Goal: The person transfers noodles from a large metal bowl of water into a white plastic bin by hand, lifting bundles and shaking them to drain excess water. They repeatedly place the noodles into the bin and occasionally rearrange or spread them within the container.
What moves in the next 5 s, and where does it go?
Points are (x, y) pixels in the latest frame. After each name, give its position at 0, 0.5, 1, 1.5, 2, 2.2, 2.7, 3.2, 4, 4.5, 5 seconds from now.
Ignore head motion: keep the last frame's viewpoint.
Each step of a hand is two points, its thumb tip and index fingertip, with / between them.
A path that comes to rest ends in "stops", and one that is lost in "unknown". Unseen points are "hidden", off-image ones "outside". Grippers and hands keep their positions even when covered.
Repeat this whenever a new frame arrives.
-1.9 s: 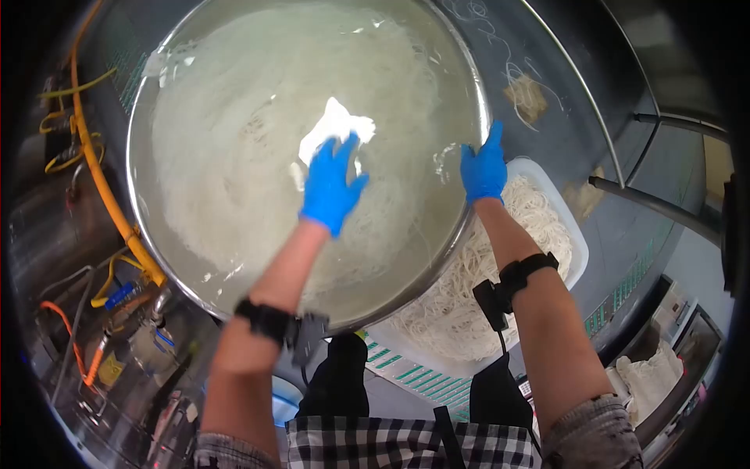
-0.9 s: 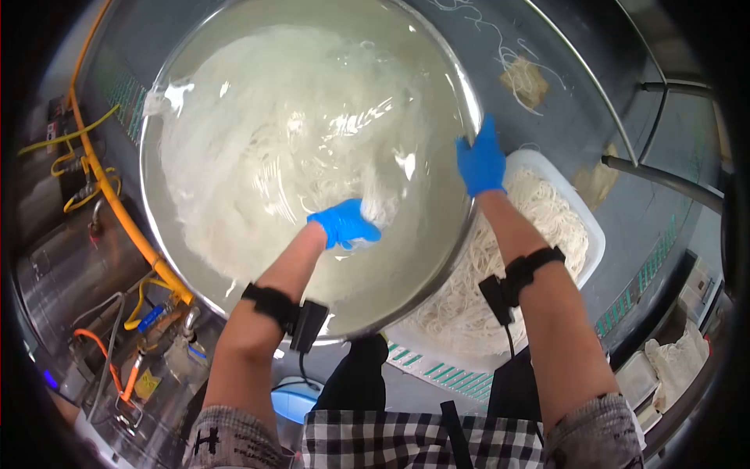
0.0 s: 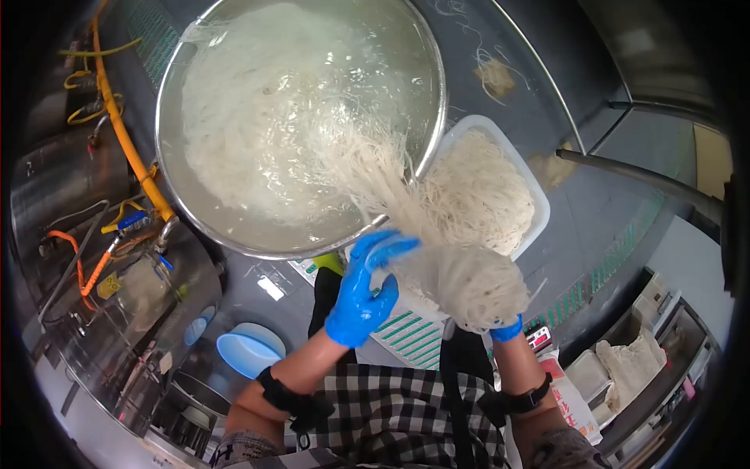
bunch of white noodles: (428, 240) (486, 315) (342, 338) (441, 290) (398, 233) (364, 214) (376, 241) (402, 250) (422, 289) (260, 428) (272, 295)
left hand: (415, 283)/(413, 235) (363, 176)/(373, 174) (56, 141)/(70, 132) (383, 328)/(377, 315) (394, 257)/(379, 240) (362, 215)/(344, 215) (371, 223)/(375, 220) (399, 228)/(405, 228) (388, 199)/(391, 185) unknown
right hand: (491, 284)/(473, 260) (552, 368)/(541, 344) (542, 381)/(534, 365) (543, 258)/(539, 249) (485, 198)/(495, 175) (449, 205)/(457, 178) (382, 275)/(382, 274) (445, 288)/(443, 277) (453, 403)/(437, 402) outside/(479, 460) (496, 353)/(493, 350)

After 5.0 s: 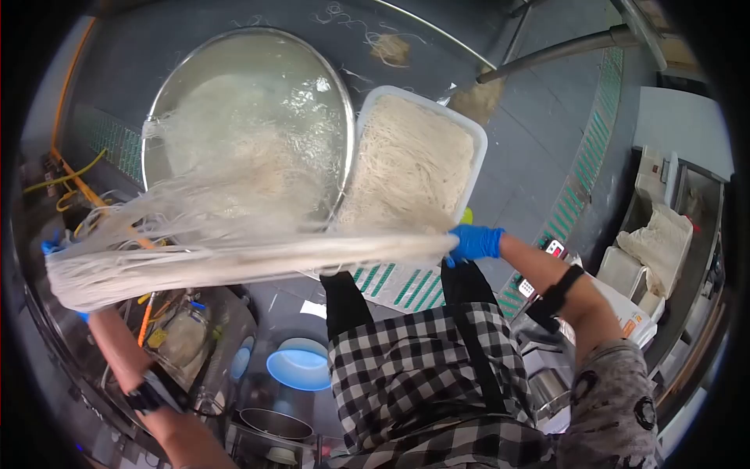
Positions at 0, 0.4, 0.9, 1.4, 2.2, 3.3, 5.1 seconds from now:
bunch of white noodles: (246, 256) (373, 180) (391, 176) (341, 201) (336, 194) (347, 189) (460, 250)
left hand: (68, 258)/(68, 243) (345, 241)/(339, 229) (352, 232)/(345, 226) (323, 192)/(316, 203) (322, 168)/(330, 169) (343, 201)/(329, 185) (357, 189)/(360, 178)
right hand: (451, 259)/(449, 258) (466, 167)/(461, 163) (468, 145)/(465, 147) (362, 139)/(368, 115) (331, 227)/(337, 227) (377, 230)/(367, 230) (514, 244)/(487, 223)

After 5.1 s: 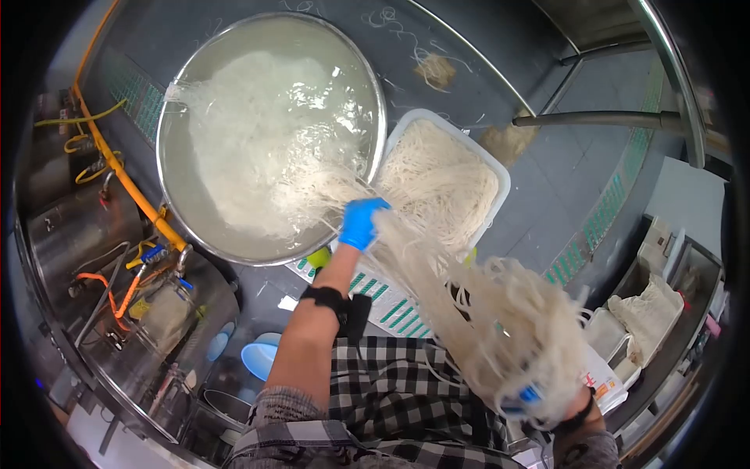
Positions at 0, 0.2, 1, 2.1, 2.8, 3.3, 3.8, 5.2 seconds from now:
bunch of white noodles: (469, 305) (427, 293) (404, 244) (351, 216) (354, 243) (379, 215) (384, 277) (433, 240)
left hand: (376, 213)/(382, 203) (262, 184)/(271, 179) (348, 292)/(342, 278) (339, 199)/(339, 203) (303, 184)/(317, 178) (422, 270)/(424, 259) (339, 180)/(339, 178) (392, 258)/(395, 222)
right hand: (525, 318)/(505, 291) (533, 332)/(520, 299) (492, 241)/(493, 236) (366, 192)/(367, 181) (420, 292)/(415, 291) (372, 220)/(366, 228) (431, 367)/(405, 361) (461, 268)/(459, 245)

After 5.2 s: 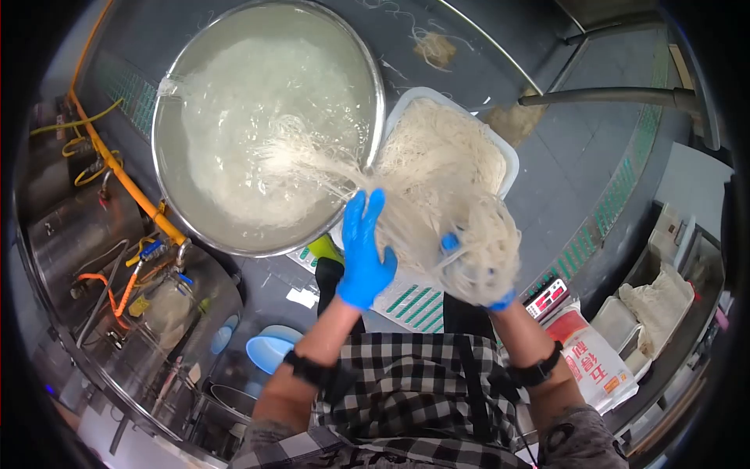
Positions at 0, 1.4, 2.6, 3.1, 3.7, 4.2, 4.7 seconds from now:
bunch of white noodles: (434, 223) (401, 216) (349, 229) (333, 253) (419, 229) (417, 251) (310, 267)
left hand: (390, 244)/(391, 204) (429, 261)/(428, 253) (335, 179)/(344, 182) (258, 209)/(261, 195) (487, 299)/(481, 266) (347, 172)/(351, 158) (94, 180)/(105, 176)
right hand: (466, 254)/(464, 228) (457, 181)/(460, 170) (365, 275)/(368, 272) (444, 266)/(445, 262) (406, 224)/(419, 185) (484, 307)/(480, 270) (551, 297)/(538, 273)

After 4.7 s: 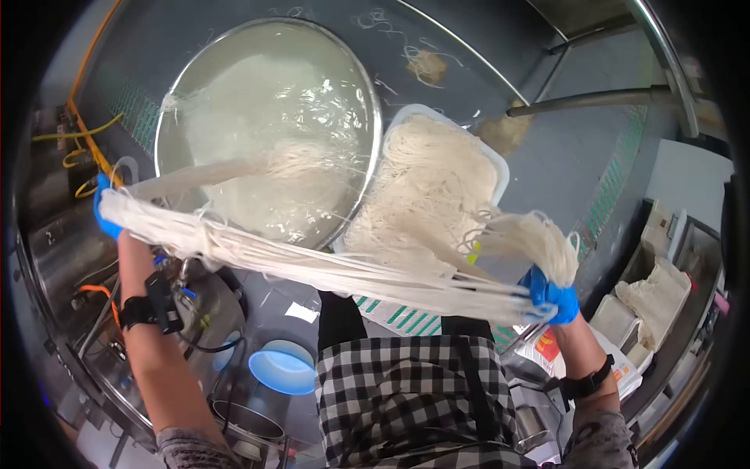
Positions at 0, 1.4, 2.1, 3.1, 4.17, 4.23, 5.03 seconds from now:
bunch of white noodles: (328, 264) (347, 227) (363, 263) (377, 255) (243, 302) (246, 276) (475, 318)
left hand: (107, 186)/(117, 184) (331, 224)/(321, 229) (325, 187)/(341, 184) (356, 207)/(343, 195) (55, 275)/(58, 275) (60, 297)/(62, 288) (311, 205)/(311, 202)
right hand: (544, 285)/(531, 264) (388, 172)/(388, 149) (404, 294)/(402, 291) (387, 306)/(379, 304) (448, 338)/(430, 304) (432, 311)/(417, 274) (569, 408)/(604, 396)

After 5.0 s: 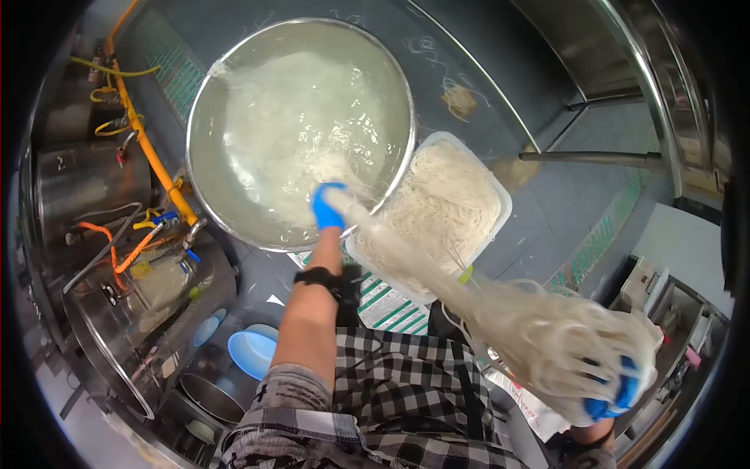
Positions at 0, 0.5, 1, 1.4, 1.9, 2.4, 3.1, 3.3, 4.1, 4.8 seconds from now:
bunch of white noodles: (480, 311) (297, 325) (416, 243) (409, 226) (400, 234) (380, 226) (380, 250) (397, 245) (408, 229) (358, 274)
left hand: (349, 197)/(349, 194) (65, 218)/(73, 211) (408, 276)/(406, 261) (393, 240)/(386, 236) (373, 246)/(366, 236) (358, 222)/(350, 217) (349, 182)/(359, 186) (349, 179)/(357, 177) (424, 256)/(417, 243) (187, 98)/(174, 94)
right hand: (566, 357)/(593, 333) (532, 326)/(540, 290) (493, 245)/(492, 242) (463, 220)/(461, 210) (469, 237)/(458, 218) (445, 215)/(446, 193) (414, 290)/(412, 290) (447, 291)/(443, 291) (432, 261)/(423, 261) (483, 344)/(474, 345)

